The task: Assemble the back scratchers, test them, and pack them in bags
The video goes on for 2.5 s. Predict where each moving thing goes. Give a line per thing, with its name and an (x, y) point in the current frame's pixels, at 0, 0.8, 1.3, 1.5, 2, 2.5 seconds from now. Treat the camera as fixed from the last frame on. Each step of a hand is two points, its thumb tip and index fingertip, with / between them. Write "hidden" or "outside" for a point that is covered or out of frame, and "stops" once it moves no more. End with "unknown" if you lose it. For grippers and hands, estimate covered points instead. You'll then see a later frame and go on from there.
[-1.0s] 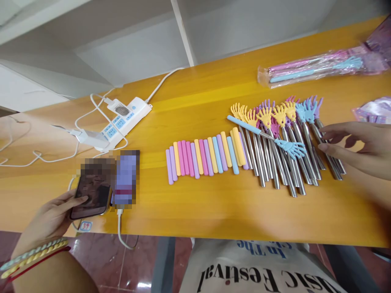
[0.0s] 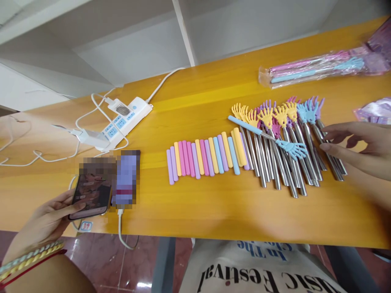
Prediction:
left hand: (86, 207)/(90, 190) (86, 208)/(89, 189) (81, 192)/(86, 188) (83, 195)/(88, 189) (87, 205)/(87, 188) (95, 207)/(92, 187)

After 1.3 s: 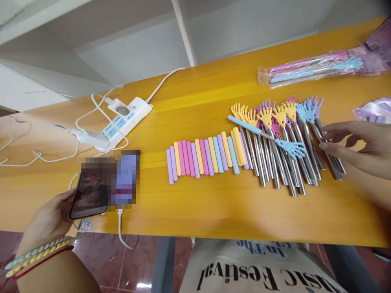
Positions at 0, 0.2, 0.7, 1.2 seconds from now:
left hand: (81, 192)/(85, 188) (83, 195)/(88, 189) (87, 204)/(87, 188) (94, 206)/(92, 187)

